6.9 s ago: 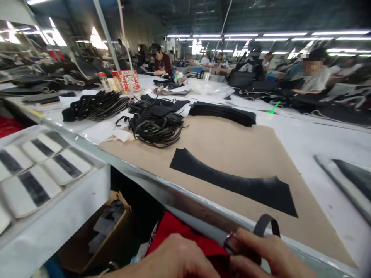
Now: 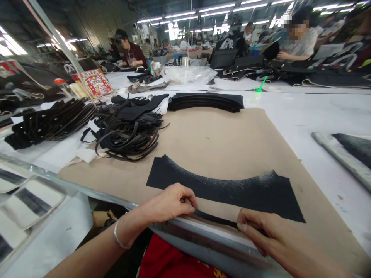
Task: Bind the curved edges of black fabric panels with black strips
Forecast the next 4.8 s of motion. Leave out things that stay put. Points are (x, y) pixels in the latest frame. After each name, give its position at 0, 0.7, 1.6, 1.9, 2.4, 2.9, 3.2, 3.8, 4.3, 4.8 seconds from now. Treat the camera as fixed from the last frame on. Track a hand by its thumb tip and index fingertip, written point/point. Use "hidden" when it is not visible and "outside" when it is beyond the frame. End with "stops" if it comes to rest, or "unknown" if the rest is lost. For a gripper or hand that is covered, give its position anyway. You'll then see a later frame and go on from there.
narrow black binding strip: (217, 220) (224, 220) (223, 205) (221, 194) (220, 185) (220, 184) (220, 183) (224, 185) (224, 184) (219, 183)
left hand: (192, 211)/(196, 213) (214, 216)/(213, 220) (203, 197)/(204, 200) (203, 187)/(205, 188) (205, 180)/(206, 181) (208, 178)/(208, 181) (206, 179)/(208, 182) (204, 179)/(207, 182) (208, 180)/(207, 182) (204, 178)/(207, 181)
right hand: (236, 220)/(249, 240) (229, 218)/(237, 228) (247, 201)/(252, 214) (243, 189)/(252, 202) (238, 184)/(244, 195) (238, 182)/(242, 192) (237, 182)/(239, 190) (244, 182)/(248, 191) (241, 184)/(246, 189) (234, 181)/(242, 188)

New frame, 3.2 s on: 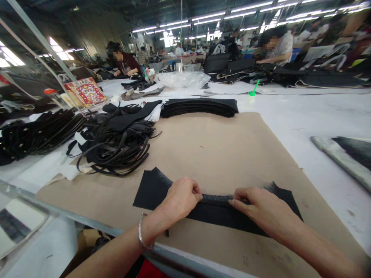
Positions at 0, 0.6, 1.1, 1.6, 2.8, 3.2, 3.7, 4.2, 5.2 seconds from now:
left hand: (199, 197)/(202, 199) (197, 197)/(201, 200) (201, 198)/(201, 200) (197, 196)/(201, 199) (197, 197)/(200, 198) (197, 197)/(200, 198) (195, 195)/(195, 191) (209, 216)/(232, 206) (231, 219)/(236, 196)
right hand: (234, 199)/(237, 209) (241, 201)/(246, 213) (238, 205)/(244, 209) (230, 199)/(240, 207) (232, 199)/(238, 207) (233, 198)/(239, 205) (235, 200)/(242, 198) (255, 195)/(256, 193) (251, 197)/(249, 191)

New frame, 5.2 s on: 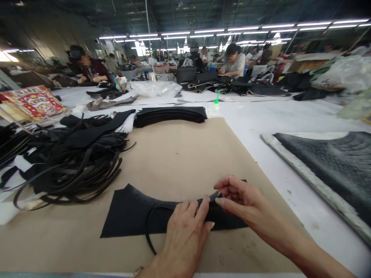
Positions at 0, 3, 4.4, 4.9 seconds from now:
narrow black binding strip: (188, 204) (135, 202) (247, 255) (195, 255)
left hand: (206, 221)/(208, 198) (127, 251)/(139, 252) outside/(206, 274) (175, 248)/(183, 250)
right hand: (216, 197)/(215, 192) (133, 213)/(132, 216) unknown

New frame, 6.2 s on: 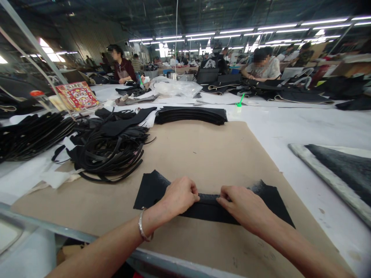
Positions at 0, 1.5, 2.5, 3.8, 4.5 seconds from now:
left hand: (197, 199)/(197, 199) (195, 197)/(196, 194) (199, 213)/(221, 204) (202, 213)/(225, 205) (204, 215)/(225, 205)
right hand: (222, 196)/(226, 206) (219, 200)/(224, 200) (247, 196)/(251, 199) (264, 190)/(264, 193) (262, 189)/(264, 191)

